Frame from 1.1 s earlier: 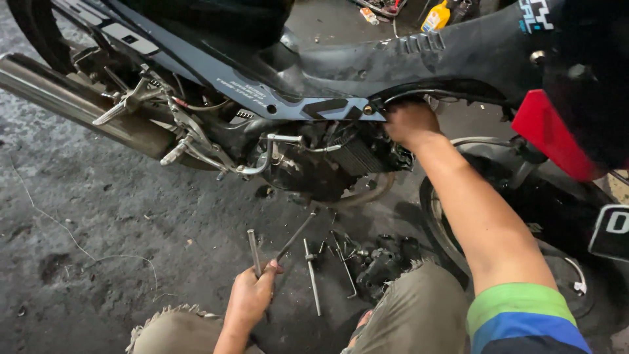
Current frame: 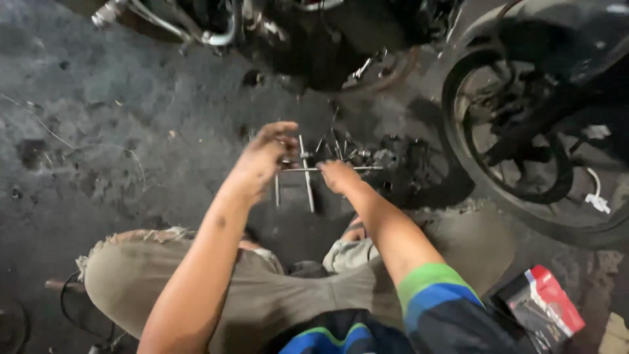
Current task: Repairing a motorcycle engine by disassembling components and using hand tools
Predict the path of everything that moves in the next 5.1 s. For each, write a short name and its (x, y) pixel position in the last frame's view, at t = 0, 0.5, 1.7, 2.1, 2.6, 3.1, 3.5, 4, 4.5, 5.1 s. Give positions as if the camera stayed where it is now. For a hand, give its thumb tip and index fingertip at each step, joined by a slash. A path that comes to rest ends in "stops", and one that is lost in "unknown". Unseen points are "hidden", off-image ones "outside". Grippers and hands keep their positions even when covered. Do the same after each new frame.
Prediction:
thin T-handle socket wrench: (316, 169) (302, 184) stops
steel sliding-bar socket handle: (307, 175) (304, 166) (287, 74) (280, 76) (291, 76) (338, 58) (317, 39) (318, 35) (325, 51) (325, 58)
short chrome socket: hidden (277, 138) (288, 114) (295, 119) (277, 94) (353, 41) (349, 37) (345, 35) (345, 41) (344, 43)
left hand: (282, 150)/(292, 126) (272, 123)/(273, 109) (271, 84)/(290, 106) (282, 95)/(297, 110) (256, 69)/(280, 88) (318, 121)/(322, 118) (302, 102)/(303, 102) (295, 93)/(287, 107) (303, 101)/(303, 117) (311, 120)/(306, 127)
right hand: (322, 174)/(322, 170) (300, 179)/(309, 174) (318, 123)/(312, 106) (294, 124)/(305, 110) (302, 121)/(295, 108) (370, 53)/(350, 60) (358, 51)/(344, 57) (348, 40)/(330, 41) (337, 45)/(328, 51) (333, 52)/(324, 55)

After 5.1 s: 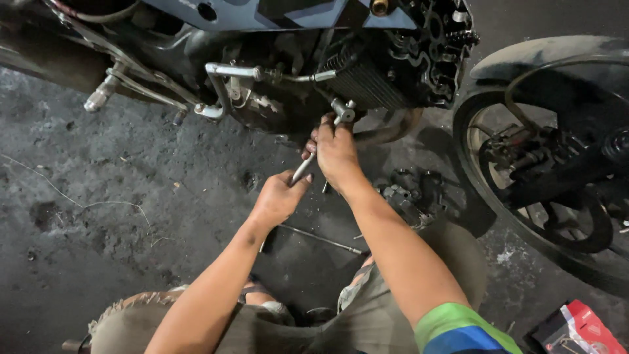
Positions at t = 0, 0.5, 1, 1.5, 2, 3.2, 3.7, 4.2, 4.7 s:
left hand: (308, 183)/(304, 188) (307, 184)/(304, 189) (296, 180)/(291, 178) (301, 174)/(296, 181) (297, 173)/(294, 180) (331, 128)/(340, 105) (336, 132)/(344, 107) (335, 131)/(348, 105) (333, 136)/(346, 112)
right hand: (325, 118)/(317, 119) (325, 123)/(315, 135) (330, 114)/(331, 118) (333, 115)/(325, 116) (330, 118)/(323, 121) (273, 186)/(283, 179) (278, 189)/(282, 178) (234, 197)/(239, 191) (268, 195)/(269, 189)

